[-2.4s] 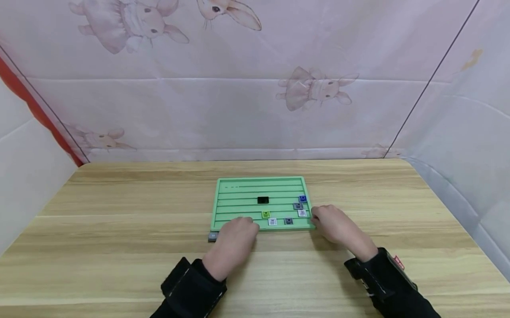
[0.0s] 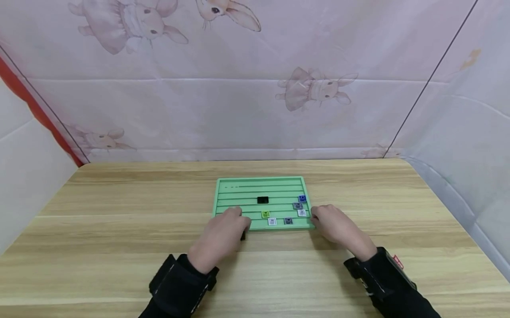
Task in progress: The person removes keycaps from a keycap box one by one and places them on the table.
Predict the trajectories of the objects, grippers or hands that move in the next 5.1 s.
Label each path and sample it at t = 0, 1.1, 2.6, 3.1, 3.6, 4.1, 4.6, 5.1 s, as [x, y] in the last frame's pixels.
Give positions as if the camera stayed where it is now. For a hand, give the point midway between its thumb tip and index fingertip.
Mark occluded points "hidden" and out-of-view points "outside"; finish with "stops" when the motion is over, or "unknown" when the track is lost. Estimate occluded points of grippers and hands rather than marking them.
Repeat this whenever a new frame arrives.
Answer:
left hand: [237, 231] [227, 229] [252, 217] [265, 217] [267, 217] [268, 216] [265, 216] [252, 227]

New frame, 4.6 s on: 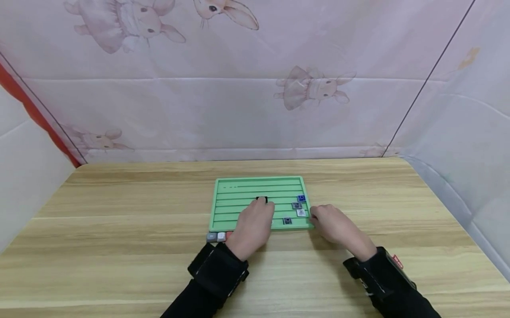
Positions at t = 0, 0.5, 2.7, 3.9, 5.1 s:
left hand: [264, 216] [251, 227] [239, 233] [249, 237] [243, 236]

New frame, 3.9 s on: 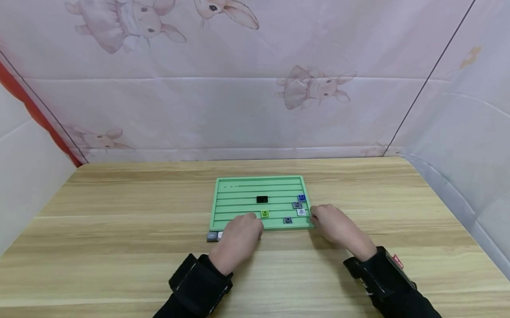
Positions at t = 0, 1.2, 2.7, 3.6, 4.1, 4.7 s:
left hand: [249, 237] [244, 236] [242, 232] [233, 224] [227, 219] [238, 215]

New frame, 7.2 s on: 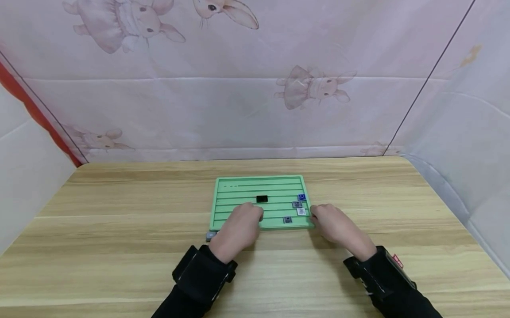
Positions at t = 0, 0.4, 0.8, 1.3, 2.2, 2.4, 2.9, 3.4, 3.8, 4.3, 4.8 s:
left hand: [253, 222] [248, 225] [242, 229] [247, 227] [253, 232] [252, 234] [255, 237] [256, 236] [253, 230] [250, 228] [246, 229]

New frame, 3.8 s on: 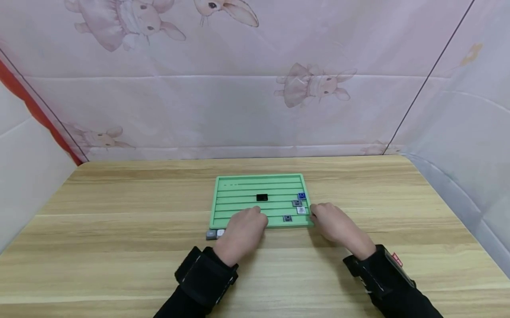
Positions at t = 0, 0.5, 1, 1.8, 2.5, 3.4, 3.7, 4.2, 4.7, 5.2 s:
left hand: [253, 228] [250, 226] [246, 227] [243, 227] [231, 221] [237, 204] [248, 197] [259, 193] stops

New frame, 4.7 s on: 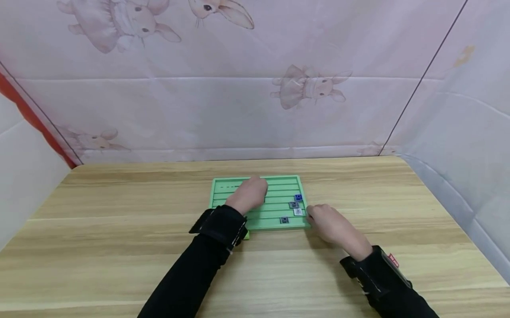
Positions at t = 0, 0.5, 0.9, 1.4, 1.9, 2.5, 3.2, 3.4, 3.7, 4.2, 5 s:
wide black keycap: hidden hidden [265, 201] [258, 213] [251, 224] [244, 231] [245, 225] [245, 225] [245, 226] [245, 225] [265, 234]
left hand: [257, 195] [258, 195] [256, 197] [250, 210] [240, 222] [233, 230] [234, 229] [232, 228] [232, 230] [240, 226] [256, 230]

